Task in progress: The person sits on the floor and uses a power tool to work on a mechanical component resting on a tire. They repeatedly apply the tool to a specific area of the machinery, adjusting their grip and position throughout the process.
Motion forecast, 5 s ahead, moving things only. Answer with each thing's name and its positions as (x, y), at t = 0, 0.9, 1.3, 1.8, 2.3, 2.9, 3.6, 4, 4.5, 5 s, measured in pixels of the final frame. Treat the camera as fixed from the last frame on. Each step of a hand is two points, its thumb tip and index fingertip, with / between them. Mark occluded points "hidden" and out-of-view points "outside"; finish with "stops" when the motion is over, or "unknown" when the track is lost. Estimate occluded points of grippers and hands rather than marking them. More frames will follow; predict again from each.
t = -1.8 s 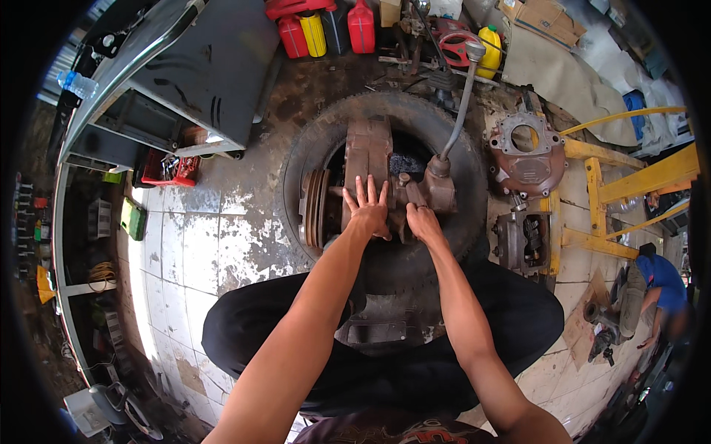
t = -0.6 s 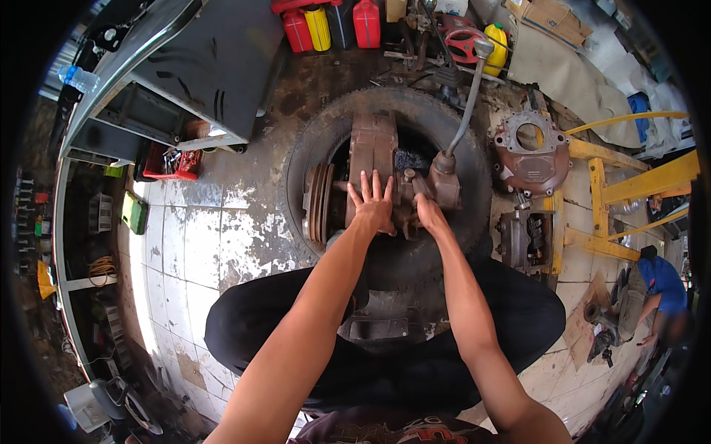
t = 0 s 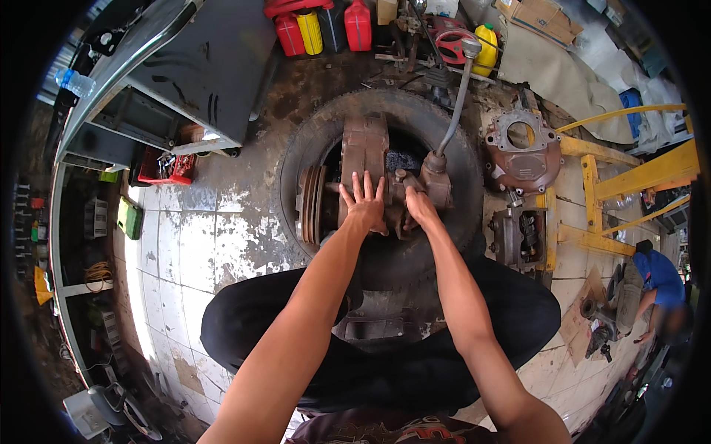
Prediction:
wooden-handled wire brush: (414, 186) (407, 194) (414, 183) (411, 184) (414, 188) (411, 196) (413, 182) (415, 182) (439, 180) (416, 195)
right hand: (403, 199)/(402, 203) (406, 187)/(404, 210) (409, 182)/(405, 204) (408, 185)/(406, 206) (410, 194)/(411, 206) (408, 212)/(412, 211) (396, 200)/(404, 202) (405, 193)/(414, 199) (433, 179)/(433, 189) (423, 196)/(417, 196)

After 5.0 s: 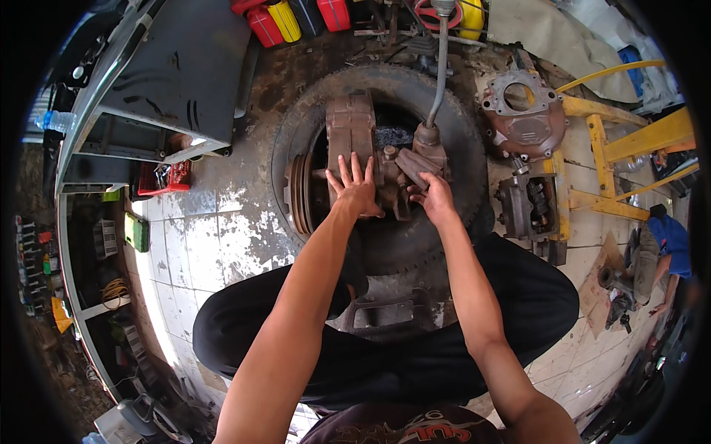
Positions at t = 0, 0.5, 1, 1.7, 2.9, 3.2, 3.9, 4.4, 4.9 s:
right hand: (422, 171)/(416, 171) (415, 172)/(416, 178) (408, 185)/(413, 184) (400, 178)/(413, 188) (404, 197)/(409, 195) (406, 198)/(408, 196) (400, 201)/(407, 197) (402, 204)/(407, 200) (400, 198)/(405, 191)

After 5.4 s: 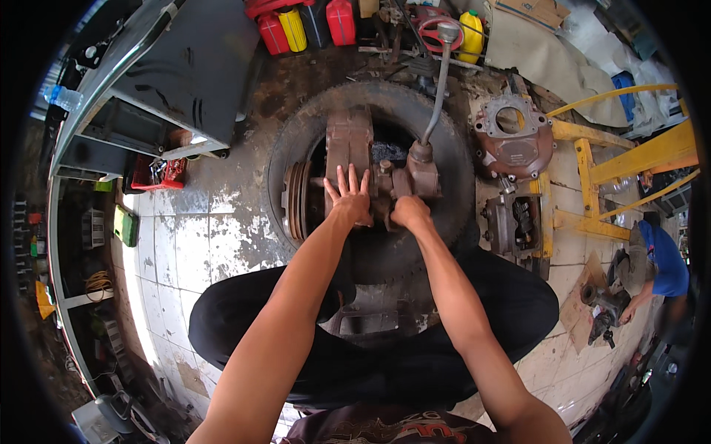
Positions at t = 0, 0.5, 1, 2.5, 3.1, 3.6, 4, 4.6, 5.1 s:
right hand: (395, 211)/(400, 208) (385, 208)/(397, 213) (384, 207)/(390, 209) (389, 212)/(393, 209) (387, 207)/(399, 187) (390, 204)/(398, 199) (387, 208)/(392, 211) (383, 210)/(394, 187) (388, 202)/(396, 206)

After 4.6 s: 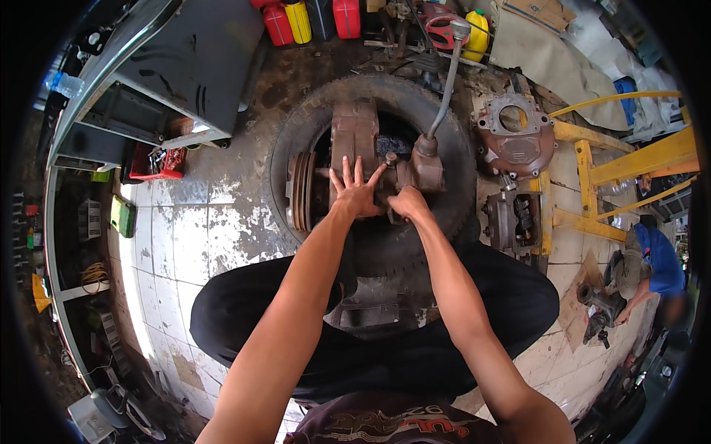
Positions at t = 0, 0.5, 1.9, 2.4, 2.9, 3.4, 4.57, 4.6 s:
right hand: (387, 204)/(397, 180) (392, 195)/(399, 200) (391, 192)/(401, 196) (389, 201)/(403, 176) (391, 192)/(400, 197) (395, 203)/(401, 204) stops

